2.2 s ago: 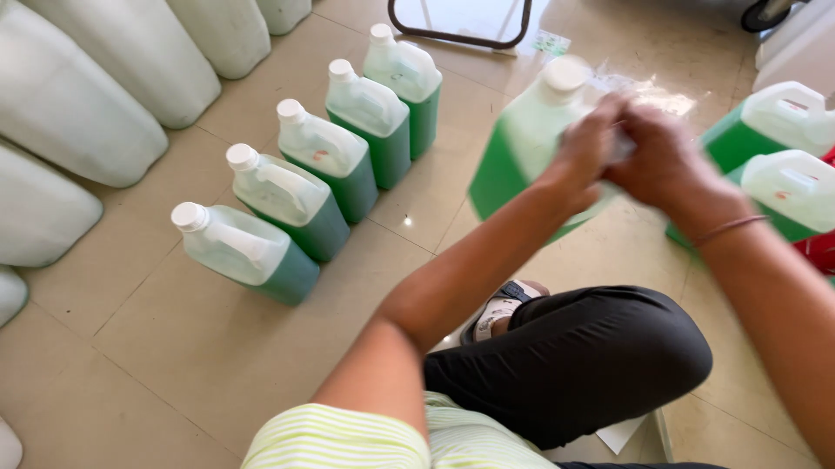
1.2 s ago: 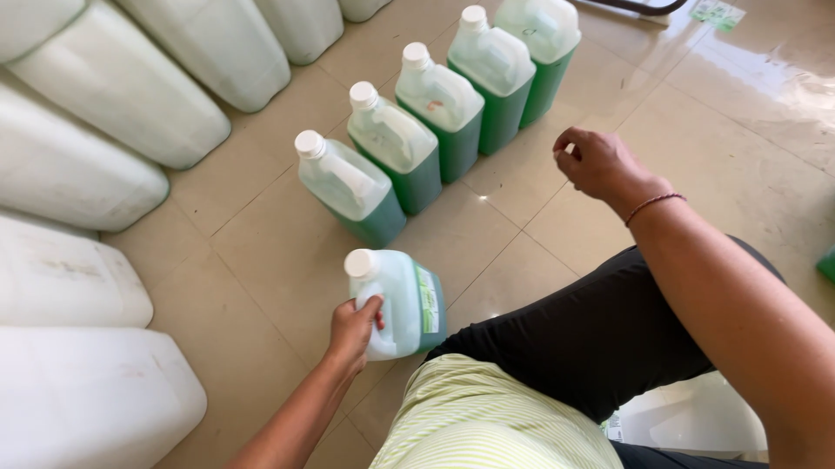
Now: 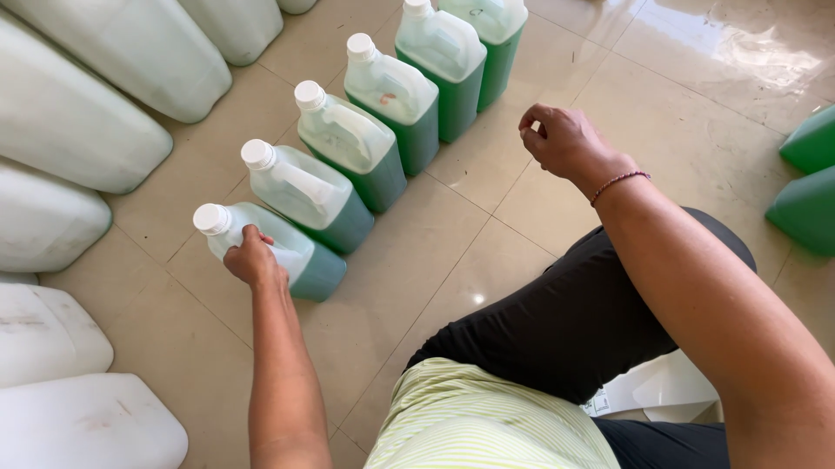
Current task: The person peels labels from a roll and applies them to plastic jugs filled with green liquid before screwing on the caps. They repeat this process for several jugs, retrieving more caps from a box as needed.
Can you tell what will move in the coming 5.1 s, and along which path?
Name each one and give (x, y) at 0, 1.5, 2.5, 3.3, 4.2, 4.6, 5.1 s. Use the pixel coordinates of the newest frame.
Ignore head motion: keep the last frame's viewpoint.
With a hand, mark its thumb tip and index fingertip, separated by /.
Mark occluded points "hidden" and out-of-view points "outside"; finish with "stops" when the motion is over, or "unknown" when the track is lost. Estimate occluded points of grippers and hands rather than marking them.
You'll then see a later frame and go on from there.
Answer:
left hand: (252, 233)/(255, 238) outside outside outside outside outside outside
right hand: (525, 135)/(526, 135) outside outside outside outside outside outside

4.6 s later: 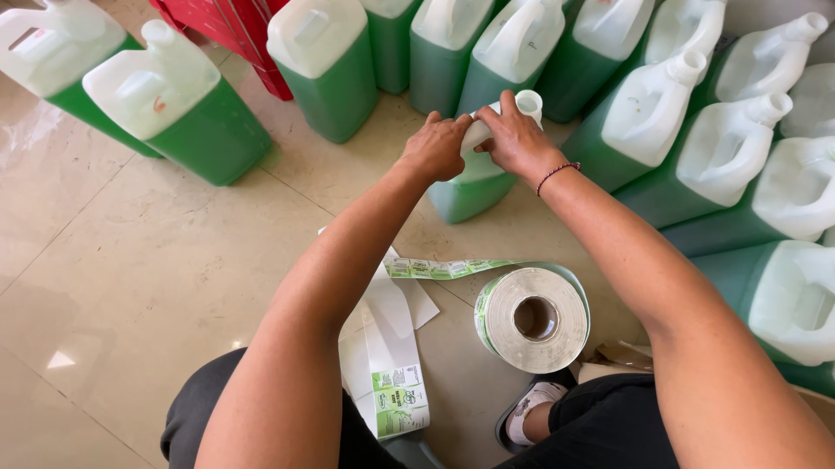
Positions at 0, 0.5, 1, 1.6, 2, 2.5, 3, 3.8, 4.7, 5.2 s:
open jug of green liquid: (480, 163) (460, 173) (459, 171) (467, 162) stops
label strip with white backing: (389, 341) (389, 341) (381, 321) (380, 307) (376, 287) (340, 261) (383, 220) (317, 280) (339, 255) (363, 237)
green and white product label: hidden hidden hidden hidden hidden (379, 262) (401, 222) (353, 185) (370, 176) (373, 148)
left hand: (447, 158)/(468, 127) (421, 166)/(433, 119) (357, 265)/(319, 256) (361, 271)/(342, 262) (374, 196)/(373, 201) (275, 129)/(334, 112) (378, 168)/(378, 177) (297, 108)/(310, 119) (330, 119)/(338, 119) (362, 168)/(344, 150)
right hand: (479, 152)/(478, 120) (458, 150)/(465, 123) (462, 166)/(464, 113) (429, 193)/(419, 150) (394, 212)/(410, 179) (366, 131)/(363, 123) (441, 57)/(446, 63) (334, 162)/(332, 132) (355, 153)/(350, 144) (376, 103)/(374, 103)

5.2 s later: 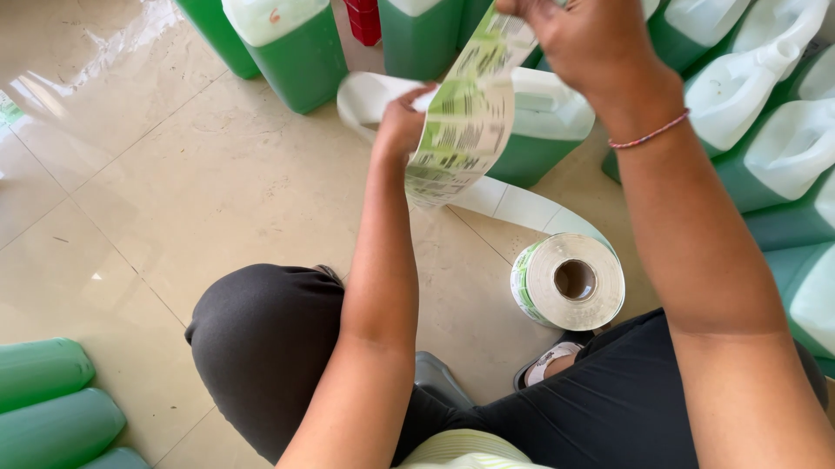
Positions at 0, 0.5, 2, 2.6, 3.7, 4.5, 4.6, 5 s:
label strip with white backing: (450, 150) (439, 268) (482, 294) stops
green and white product label: (489, 55) hidden (522, 178) (522, 178) (528, 172) (536, 172) (538, 173) (509, 171)
left hand: (439, 114)/(425, 96) (513, 333)/(513, 336) (501, 166)/(491, 167) (504, 161)/(492, 167) (497, 172)/(505, 162) (518, 179)/(528, 177) (521, 181)/(529, 180) (536, 185)/(540, 183)

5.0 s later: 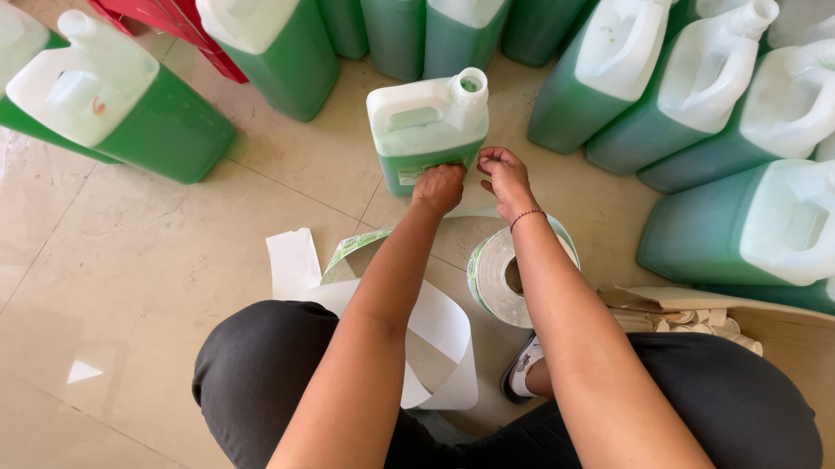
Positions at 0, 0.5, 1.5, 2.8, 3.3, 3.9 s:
label strip with white backing: (437, 323) (437, 323) (371, 293) (367, 307) (324, 269) (330, 288)
small white inner cap: hidden hidden hidden (288, 260) (284, 275) (279, 294)
left hand: (455, 182)/(460, 176) (464, 192)/(474, 181) (274, 288)/(265, 280) (309, 276)/(302, 261) (276, 289)/(275, 284) (276, 290)/(275, 286)
right hand: (483, 161)/(481, 155) (489, 163)/(485, 159) (381, 200)/(375, 197) (310, 253)/(302, 253) (274, 283)/(255, 275) (289, 261)/(279, 260)

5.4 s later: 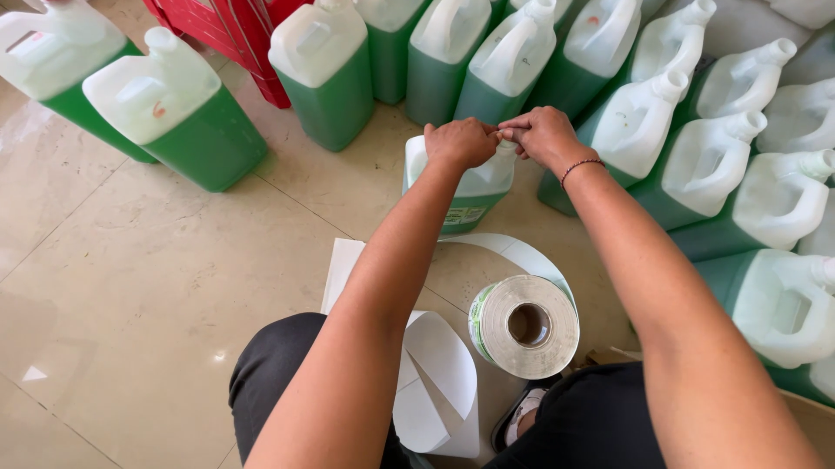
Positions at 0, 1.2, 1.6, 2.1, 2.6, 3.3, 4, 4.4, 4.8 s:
open jug of green liquid: (457, 185) (450, 199) (442, 216) stops
small white inner cap: (500, 134) (491, 148) (477, 164) (474, 162) (466, 155) (468, 151) (469, 163) stops
left hand: (504, 134)/(494, 136) (482, 151)/(475, 141) (469, 167)/(461, 155) (465, 167)/(458, 153) (456, 165)/(462, 153) (462, 164)/(460, 165) (453, 161)/(457, 160) (462, 163)/(461, 156) (452, 167)/(459, 165)
right hand: (503, 133)/(501, 130) (492, 141)/(495, 143) (478, 158)/(489, 157) (471, 157)/(484, 158) (473, 161)/(478, 160) (476, 165)/(479, 162) (472, 168)/(475, 165) (475, 177)/(471, 173) (480, 172)/(467, 170)

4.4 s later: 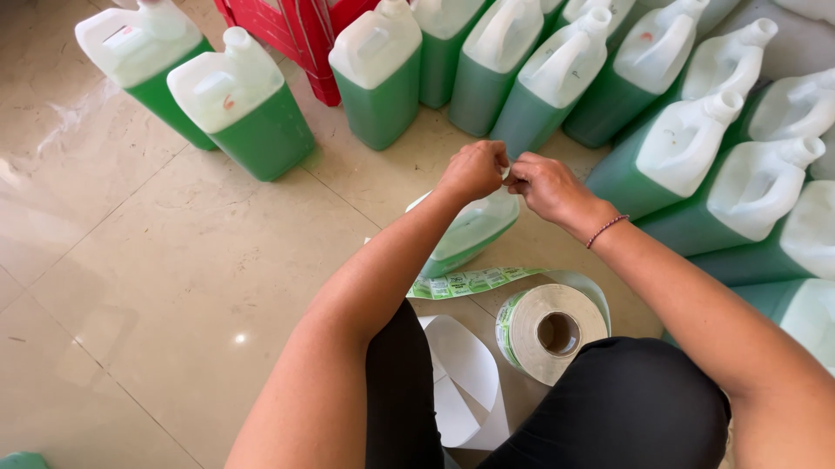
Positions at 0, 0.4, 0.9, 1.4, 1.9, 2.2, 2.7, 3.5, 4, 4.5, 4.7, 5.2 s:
open jug of green liquid: (467, 224) (467, 229) (468, 234) (465, 232) (463, 225) (455, 210) (453, 216) (459, 222) (461, 230) (467, 231) (469, 232) (461, 230)
left hand: (502, 173)/(501, 166) (491, 176)/(498, 175) (491, 178)/(501, 176) (492, 174)/(503, 166) (509, 143)/(511, 132) (524, 136)/(513, 146) (536, 146)/(517, 163) (535, 151)/(527, 158) (530, 133)/(539, 144) (505, 180)/(496, 165) (504, 179)/(494, 171) (510, 179)/(494, 172)
right hand: (515, 187)/(511, 183) (520, 183)/(507, 180) (516, 188)/(506, 184) (503, 180)/(511, 170) (517, 168)/(514, 161) (509, 200)/(507, 171) (504, 210)/(504, 190) (520, 175)/(509, 181) (509, 179)/(509, 178) (511, 177)/(509, 172) (508, 173)/(509, 174) (507, 173)/(509, 172)

